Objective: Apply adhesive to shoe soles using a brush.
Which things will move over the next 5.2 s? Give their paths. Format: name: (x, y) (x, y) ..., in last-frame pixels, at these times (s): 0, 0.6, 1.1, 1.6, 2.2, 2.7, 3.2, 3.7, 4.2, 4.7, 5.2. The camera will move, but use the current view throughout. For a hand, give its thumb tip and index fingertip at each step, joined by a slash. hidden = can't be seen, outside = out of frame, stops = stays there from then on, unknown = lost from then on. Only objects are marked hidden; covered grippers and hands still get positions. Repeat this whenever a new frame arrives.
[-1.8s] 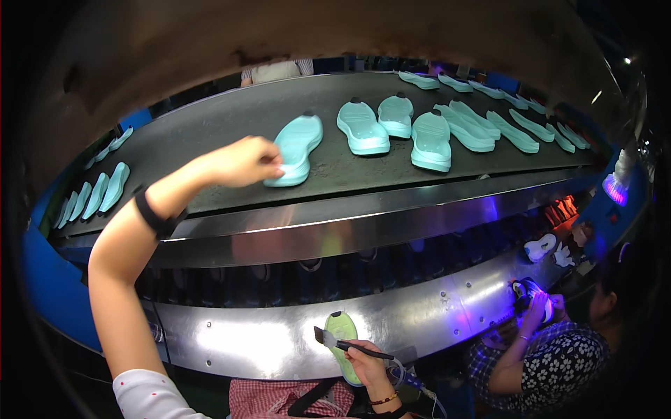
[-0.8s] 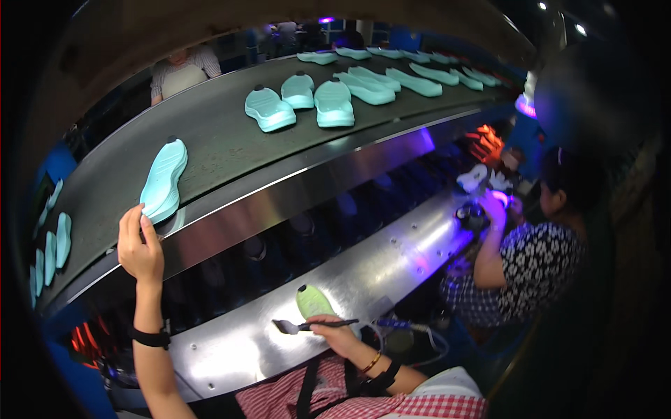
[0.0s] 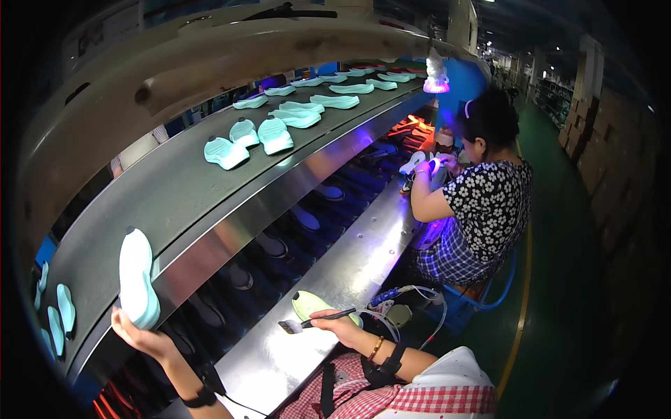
black-handled glue brush: (315, 321) (303, 319) (263, 336) (278, 371) (260, 350) (290, 362) (290, 371) (291, 372) (294, 376) (292, 365) (281, 354)
turquoise shoe sole: (137, 278) (256, 366) (270, 370) (251, 374) (255, 373) (213, 381) (204, 381) (233, 351) (263, 376) (251, 378) (257, 381)
left hand: (123, 314)/(117, 303) (227, 377)/(251, 350) (233, 376)/(259, 347) (220, 384)/(238, 356) (214, 382)/(233, 350) (185, 406)/(196, 359) (175, 410)/(190, 357) (219, 383)/(231, 360) (238, 378)/(260, 373) (211, 394)/(236, 383) (212, 387)/(237, 351)
right hand: (313, 324)/(308, 319) (306, 317)/(300, 313) (264, 337)/(258, 333) (281, 377)/(272, 372) (268, 366)/(258, 362) (295, 377)/(281, 373) (298, 376)/(284, 376) (293, 381)/(277, 378) (303, 380)/(290, 382) (307, 368)/(292, 365) (280, 365)/(271, 359)

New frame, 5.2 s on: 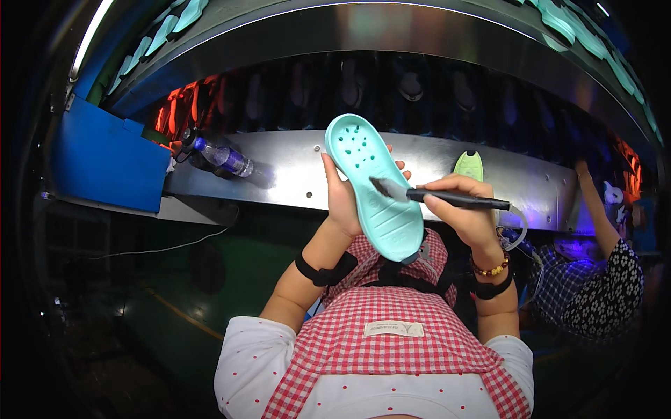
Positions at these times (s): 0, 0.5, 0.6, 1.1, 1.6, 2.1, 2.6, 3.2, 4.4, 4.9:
black-handled glue brush: (437, 196) (418, 212) (411, 251) (418, 220) (442, 205) (430, 233) (432, 207) (428, 208) (424, 197) (450, 152)
turquoise shoe sole: (375, 188) (370, 183) (359, 180) (357, 175) (349, 158) (346, 149) (384, 126) (383, 109) (405, 171) (402, 170)
left hand: (324, 154)/(389, 146) (308, 157)/(378, 135) (301, 160)/(370, 135) (297, 157)/(364, 133) (291, 145)/(354, 115) (285, 134)/(348, 103) (331, 143)/(387, 122) (322, 135)/(371, 118) (366, 163)/(397, 165) (379, 167)/(401, 161)
right hand: (424, 204)/(423, 190) (413, 224)/(408, 206) (402, 251)/(394, 233) (419, 232)/(414, 210) (432, 233)/(423, 215) (427, 235)/(419, 217) (430, 210)/(423, 196) (422, 226)/(415, 208) (427, 210)/(416, 195) (446, 147)/(445, 134)

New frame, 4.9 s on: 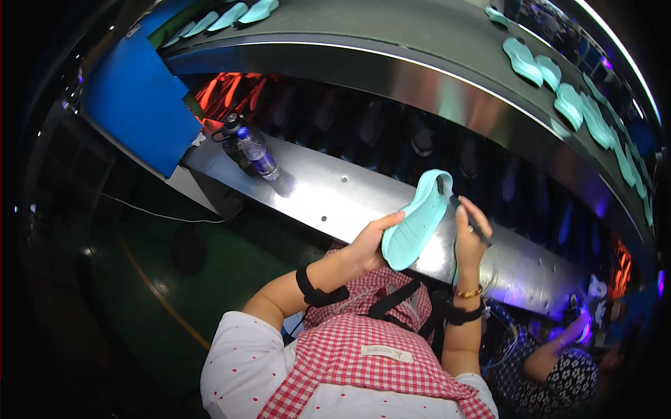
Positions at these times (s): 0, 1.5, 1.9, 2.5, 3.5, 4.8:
black-handled glue brush: (464, 215) hidden hidden hidden (478, 258) (482, 250)
turquoise shoe sole: (417, 220) hidden hidden (295, 7) stops
turquoise shoe sole: (522, 60) (522, 60) (522, 60) (522, 60) (522, 60) (417, 221)
right hand: (462, 210)/(465, 199) (243, 134)/(241, 126) (232, 154)/(230, 147) (355, 130)/(351, 120) (485, 262)/(482, 251) (479, 252)/(480, 242)

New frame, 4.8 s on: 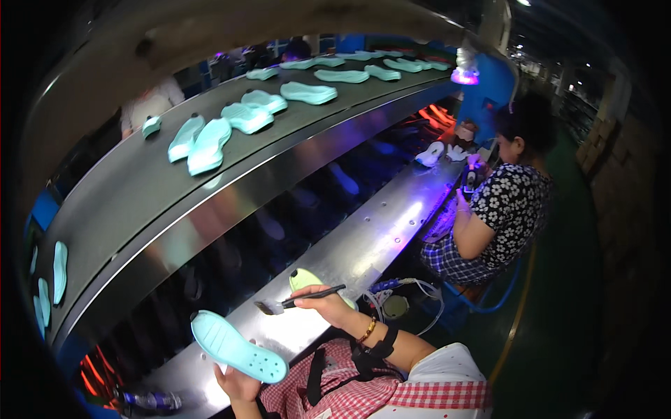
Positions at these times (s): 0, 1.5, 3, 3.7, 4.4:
black-handled glue brush: (299, 300) (257, 338) (271, 354) (302, 364) (302, 356)
turquoise shoe sole: (239, 348) (249, 350) (211, 340) (265, 364) (226, 367)
left hand: (229, 365)/(239, 341) (212, 354)/(236, 325) (199, 375)/(214, 341) (239, 364)/(261, 350) (179, 370)/(212, 353)
right hand: (298, 304)/(292, 297) (257, 345)/(250, 340) (275, 354)/(265, 351) (310, 372)/(295, 373) (304, 364)/(288, 360)

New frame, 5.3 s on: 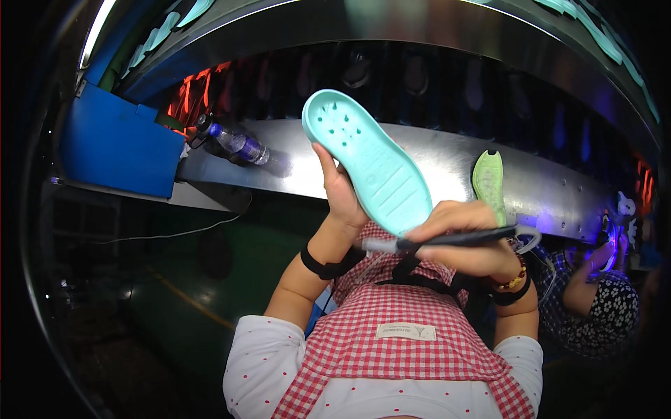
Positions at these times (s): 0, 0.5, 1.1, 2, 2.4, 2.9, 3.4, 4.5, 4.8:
black-handled glue brush: (438, 241) (441, 227) (439, 198) (451, 240) (462, 218) (473, 161) (505, 203) (511, 196) (507, 187)
turquoise shoe sole: (369, 163) (356, 138) (382, 111) (431, 161) (420, 187) (405, 163) outside outside outside
left hand: (314, 143)/(374, 121) (298, 126)/(364, 101) (327, 139)/(382, 113) (388, 143)/(418, 151) (394, 168)/(411, 170) (374, 157)/(403, 158) (230, 14)/outside outside outside
right hand: (429, 235)/(422, 218) (441, 231)/(434, 213) (436, 211)/(430, 191) (449, 245)/(436, 235) (463, 231)/(448, 222) (467, 161)/(461, 148) (513, 212)/(508, 193) (514, 199)/(510, 187) (502, 193)/(504, 178)

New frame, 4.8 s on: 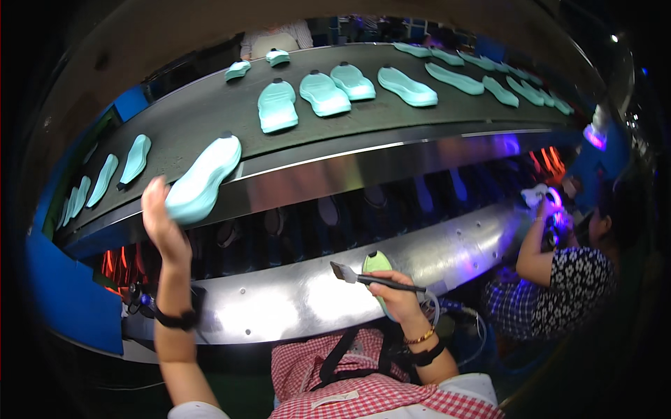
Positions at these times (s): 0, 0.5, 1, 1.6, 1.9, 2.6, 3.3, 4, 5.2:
black-handled glue brush: (375, 281) (343, 291) (292, 302) (316, 324) (321, 322) (288, 318) (320, 353) (338, 363) (318, 339)
turquoise shoe sole: (204, 180) (280, 298) (293, 313) (278, 320) (258, 309) (218, 278) (285, 333) (260, 340) (234, 318)
left hand: (176, 189)/(176, 179) (253, 291)/(292, 284) (258, 305)/(288, 287) (245, 299)/(283, 284) (222, 304)/(264, 281) (182, 300)/(226, 272) (271, 327)/(297, 322) (213, 322)/(255, 307) (190, 315)/(232, 284)
right hand: (373, 287)/(370, 274) (345, 294)/(339, 284) (291, 307)/(287, 297) (308, 327)/(298, 317) (316, 337)/(302, 327) (294, 325)/(284, 316) (326, 365)/(313, 359) (336, 369)/(322, 360) (323, 349)/(311, 340)

